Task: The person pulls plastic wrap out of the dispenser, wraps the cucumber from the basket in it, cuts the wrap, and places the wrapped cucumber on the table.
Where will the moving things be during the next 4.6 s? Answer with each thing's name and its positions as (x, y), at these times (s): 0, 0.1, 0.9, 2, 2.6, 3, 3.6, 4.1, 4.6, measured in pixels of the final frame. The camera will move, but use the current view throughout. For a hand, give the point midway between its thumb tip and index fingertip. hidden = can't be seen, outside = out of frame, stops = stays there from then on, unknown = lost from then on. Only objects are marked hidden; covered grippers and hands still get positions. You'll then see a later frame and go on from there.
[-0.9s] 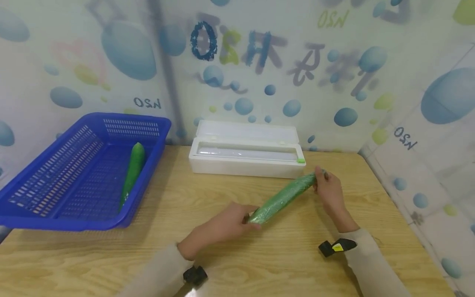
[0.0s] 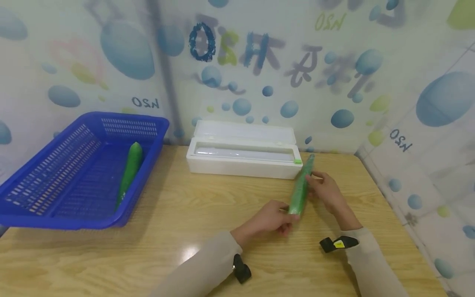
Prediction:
green cucumber: (301, 188) (304, 188) (309, 182) (318, 180) stops
left hand: (294, 218) (296, 217) (313, 216) (218, 160) (208, 144) (212, 148) (212, 149) (203, 141) (200, 140)
right hand: (307, 174) (306, 175) (304, 184) (316, 175) (316, 172) (310, 166) (298, 157) (285, 154) (281, 154)

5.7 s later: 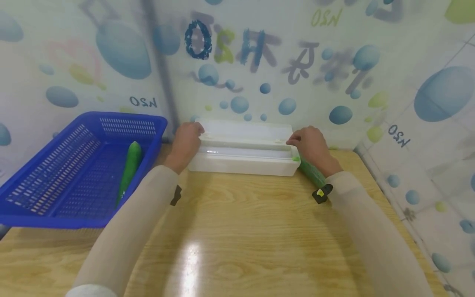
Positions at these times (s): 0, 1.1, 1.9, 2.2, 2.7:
clear plastic wrap sheet: (243, 144) (246, 134) (248, 123) (248, 119) (248, 110)
left hand: (194, 134) (192, 112) (187, 92) (185, 78) (182, 58)
right hand: (285, 143) (293, 124) (303, 105) (307, 94) (314, 75)

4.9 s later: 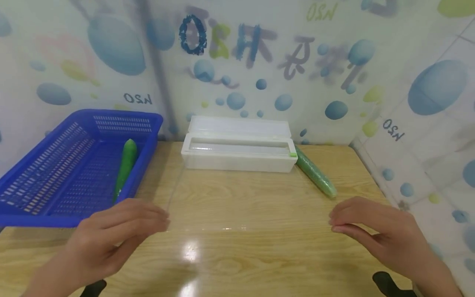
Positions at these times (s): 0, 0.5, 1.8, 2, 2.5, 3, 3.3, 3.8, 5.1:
clear plastic wrap sheet: (243, 191) (239, 204) (238, 207) stops
left hand: (150, 232) (164, 259) (174, 268) (172, 267) (170, 271) (167, 235) (154, 205) (121, 153) (104, 111)
right hand: (333, 229) (306, 257) (282, 258) (281, 259) (285, 260) stops

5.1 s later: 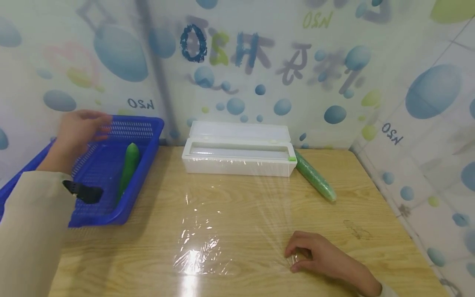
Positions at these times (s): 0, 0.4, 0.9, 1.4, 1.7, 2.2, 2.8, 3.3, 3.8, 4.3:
green cucumber: (128, 171) (128, 171) (128, 171) (130, 170) (129, 170) (128, 170) (118, 161) (119, 143) (139, 139) (171, 145)
left hand: (107, 116) (117, 129) (125, 148) (127, 159) (125, 159) (126, 157) (122, 135) (128, 118) (150, 116) (182, 127)

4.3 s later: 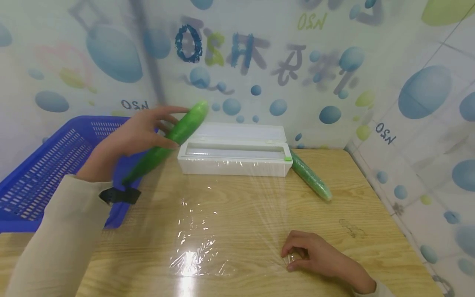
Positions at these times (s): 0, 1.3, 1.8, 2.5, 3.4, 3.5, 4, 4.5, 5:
green cucumber: (166, 146) (229, 199) (232, 222) (234, 234) stops
left hand: (177, 128) (245, 190) (249, 219) (249, 234) (226, 225) (215, 229) (174, 274) (169, 270) (172, 268)
right hand: (282, 264) (282, 264) (282, 264) (283, 265) (285, 269) stops

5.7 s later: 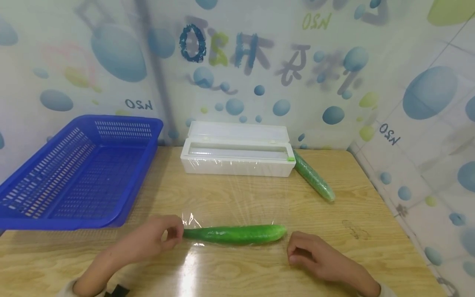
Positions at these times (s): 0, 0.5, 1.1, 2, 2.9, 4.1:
green cucumber: (234, 234) (234, 234) (234, 234) (234, 234) (233, 230) (233, 219)
clear plastic wrap sheet: (236, 206) (236, 205) (236, 203) (236, 202) (235, 201) (236, 195)
left hand: (175, 243) (178, 233) (183, 224) (185, 226) (187, 224) (183, 215)
right hand: (287, 260) (287, 248) (285, 232) (280, 223) (277, 217) (272, 224)

